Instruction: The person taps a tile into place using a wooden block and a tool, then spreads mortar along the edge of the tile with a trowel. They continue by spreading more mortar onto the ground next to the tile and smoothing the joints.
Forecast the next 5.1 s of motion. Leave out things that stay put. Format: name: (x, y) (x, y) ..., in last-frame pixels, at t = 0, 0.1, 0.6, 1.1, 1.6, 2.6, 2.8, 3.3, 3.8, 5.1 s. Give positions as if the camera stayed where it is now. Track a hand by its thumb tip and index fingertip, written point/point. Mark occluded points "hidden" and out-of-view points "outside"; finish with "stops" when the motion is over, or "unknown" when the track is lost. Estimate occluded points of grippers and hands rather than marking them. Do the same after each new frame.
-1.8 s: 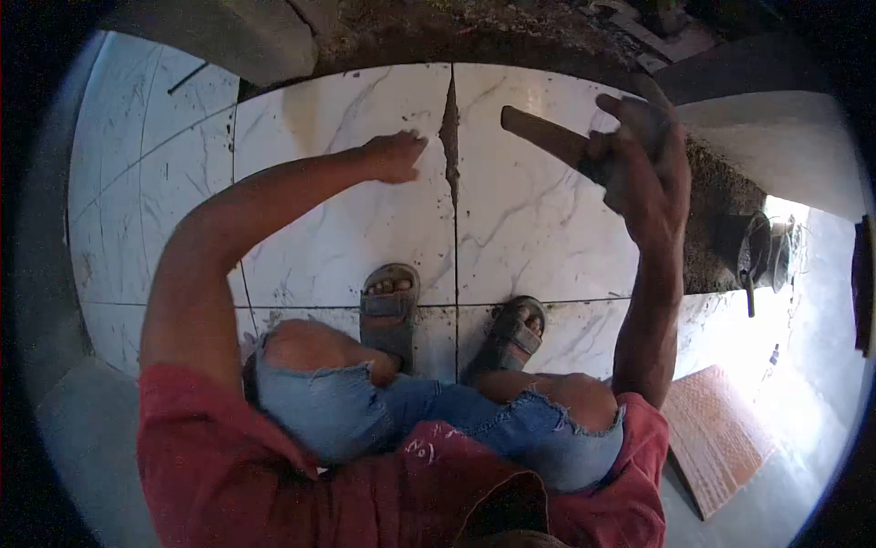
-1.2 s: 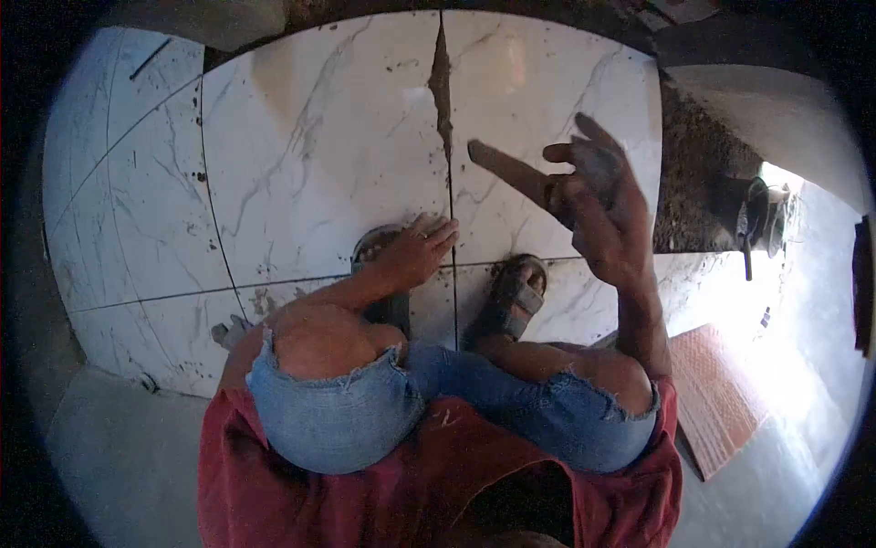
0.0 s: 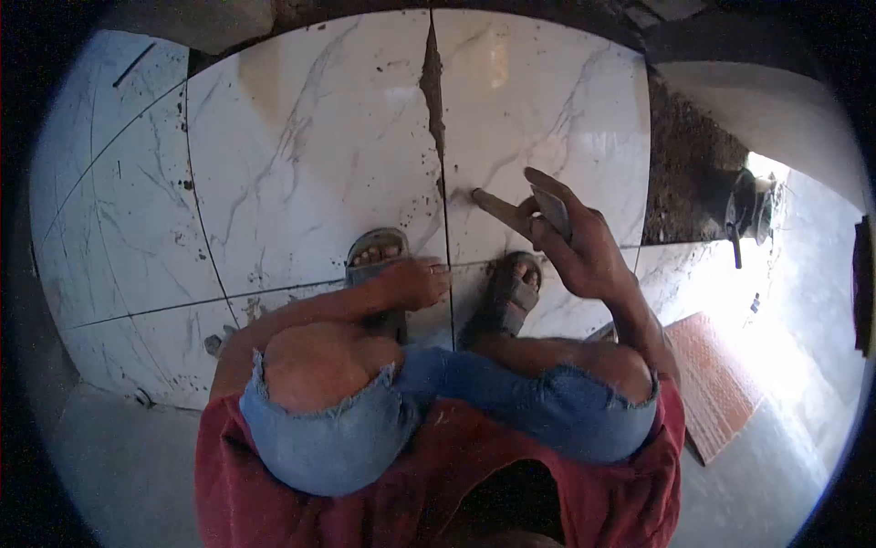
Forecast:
hammer with wooden handle: (524, 219) (549, 199) (568, 119) (552, 88) (535, 78) (536, 19) (552, 12) (543, 37) (547, 38) (540, 56)
left hand: (437, 291)/(450, 273) (440, 285)/(453, 266) (443, 237)/(452, 212) (442, 234)/(453, 204) (446, 219)/(452, 193) (437, 31)/(434, 12) (436, 32)/(432, 13) (432, 28)/(425, 10) (438, 29)/(434, 4) (440, 33)/(437, 10)
right hand: (545, 222)/(538, 175) (555, 204)/(549, 154) (595, 99)/(591, 56) (579, 55)/(579, 22) (554, 57)/(553, 17) outside outside (548, 1)/(557, 2) (569, 5)/outside (556, 38)/(567, 16)

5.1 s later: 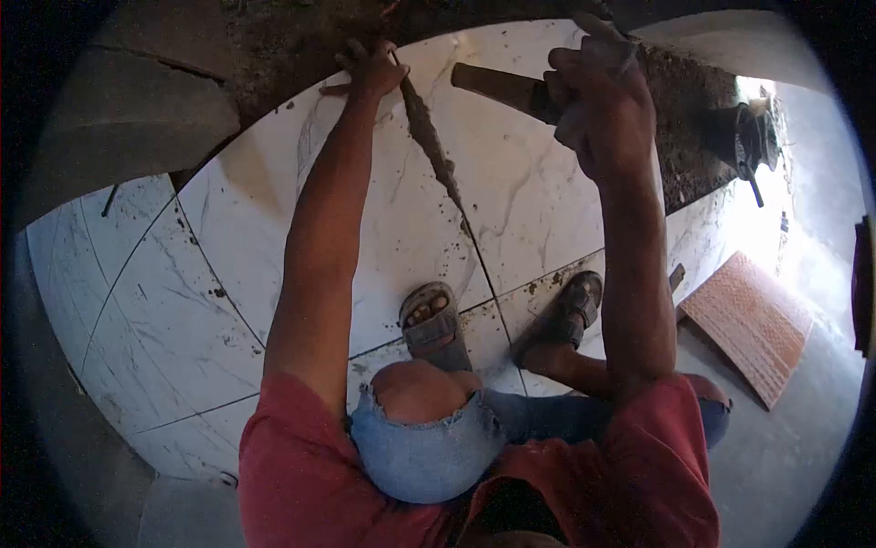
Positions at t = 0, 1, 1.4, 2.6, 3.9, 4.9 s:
hammer with wooden handle: (531, 95) (524, 73) (499, 76) (513, 82) (507, 78) (544, 159)
right hand: (543, 72)/(543, 37) (522, 54)/(528, 19) (483, 69)/(499, 61) (528, 38)/(523, 18) (524, 33)/(529, 6) (569, 135)/(563, 86)

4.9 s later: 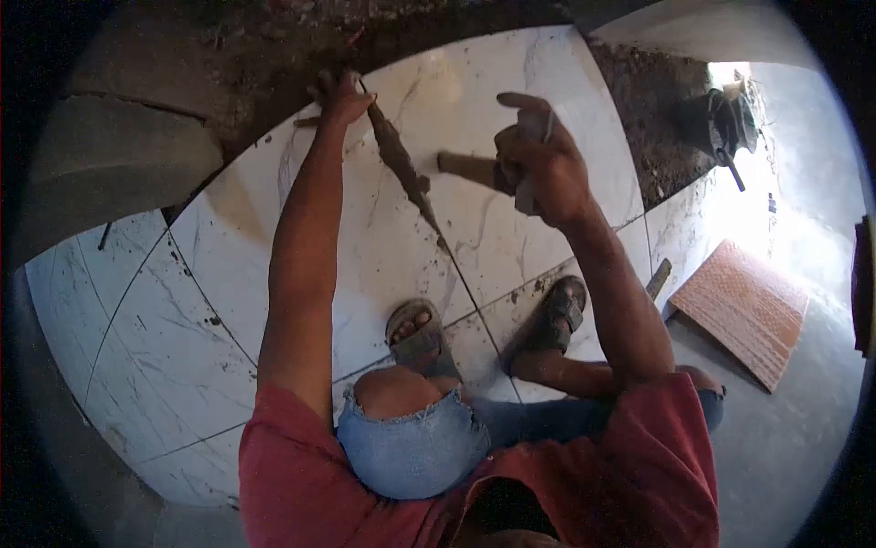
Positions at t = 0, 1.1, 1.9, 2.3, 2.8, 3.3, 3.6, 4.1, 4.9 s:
hammer with wooden handle: (495, 173) (563, 221) (631, 250) (664, 246) (632, 235) (611, 244) (625, 238) (626, 183) (679, 207)
left hand: (376, 93)/(356, 70) (453, 301)/(454, 278) (477, 344)/(489, 312) (474, 341)/(488, 311) (476, 339)/(490, 312) (482, 334)/(487, 312) stops
right hand: (516, 146)/(509, 99) (565, 234)/(544, 195) (637, 254)/(631, 218) (677, 231)/(677, 205) (628, 249)/(621, 214) (610, 257)/(599, 220) (631, 225)/(624, 190) (627, 182)/(616, 150) (700, 182)/(699, 162)

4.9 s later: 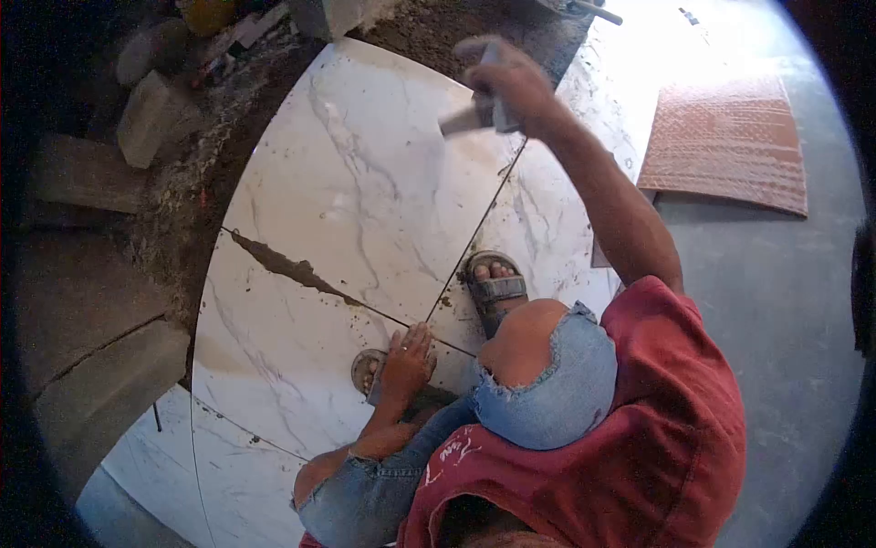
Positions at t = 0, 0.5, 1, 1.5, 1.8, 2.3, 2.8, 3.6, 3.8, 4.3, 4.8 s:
hammer with wooden handle: (482, 115) (526, 111) (538, 110) (486, 78) (505, 79) (542, 110) (550, 116) (508, 71) (490, 74) (445, 56) (407, 40)
right hand: (474, 71)/(463, 51) (528, 72)/(519, 51) (543, 72)/(536, 49) (481, 38)/(476, 21) (510, 40)/(504, 24) (550, 65)/(545, 47) (557, 74)/(553, 55) (518, 30)/(512, 15) (501, 26)/(499, 12) outside outside

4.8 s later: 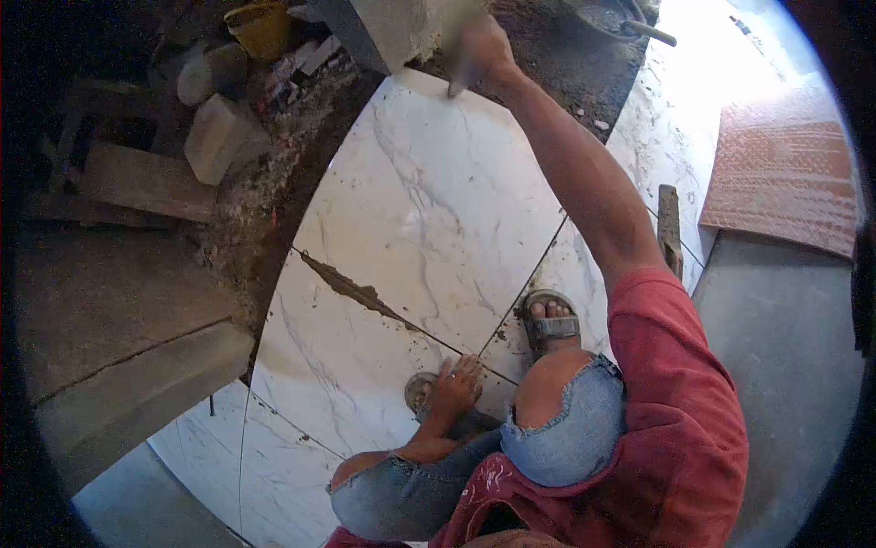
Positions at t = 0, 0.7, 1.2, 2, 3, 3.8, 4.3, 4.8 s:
hammer with wooden handle: (458, 81) (435, 66) (515, 98) (582, 143) (605, 137) (594, 142) (587, 160) (550, 226)
right hand: (462, 19)/(464, 11) (434, 21)/(434, 18) (520, 48)/(510, 38) (596, 87)/(587, 72) (618, 100)/(609, 85) (607, 100)/(599, 85) (604, 118)/(595, 102) (563, 184)/(550, 172)

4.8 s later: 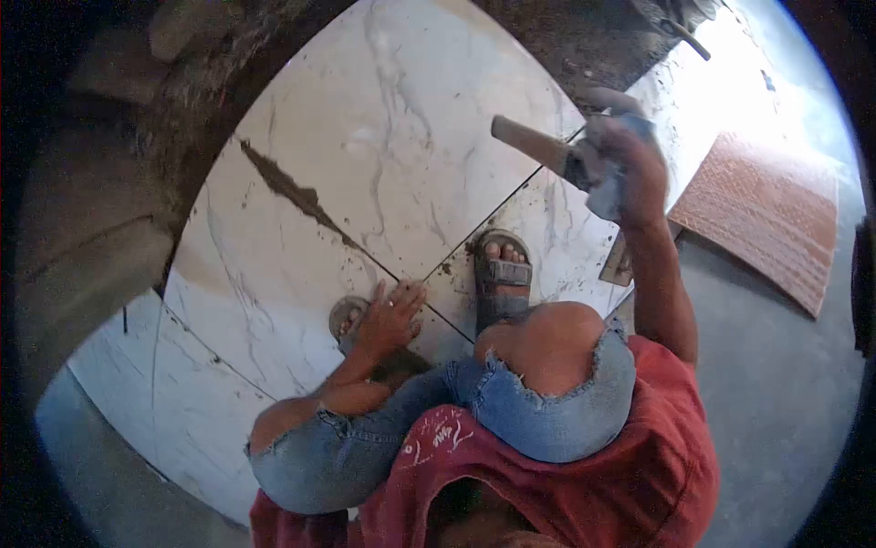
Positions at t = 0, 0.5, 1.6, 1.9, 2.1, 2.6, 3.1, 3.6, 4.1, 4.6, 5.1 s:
hammer with wooden handle: (564, 159) (507, 218) (411, 266) (393, 277) (390, 282) (414, 264) (466, 232) (427, 251) (428, 262) (460, 244) (502, 223)
left hand: (419, 319)/(422, 291) (418, 322)/(421, 289) (419, 323)/(419, 292) (417, 323)/(413, 304) (414, 317)/(410, 299) (409, 309)/(406, 288) (404, 305)/(400, 289) (403, 301)/(401, 279) (402, 301)/(401, 279) (406, 305)/(412, 285) (405, 302)/(412, 281)
right hand: (596, 121)/(580, 105) (531, 183)/(517, 156) (423, 250)/(402, 227) (404, 272)/(383, 248) (395, 284)/(375, 261) (410, 268)/(391, 240) (478, 188)/(483, 156) (451, 234)/(431, 200) (451, 261)/(427, 229) (479, 235)/(462, 212) (518, 215)/(507, 184)

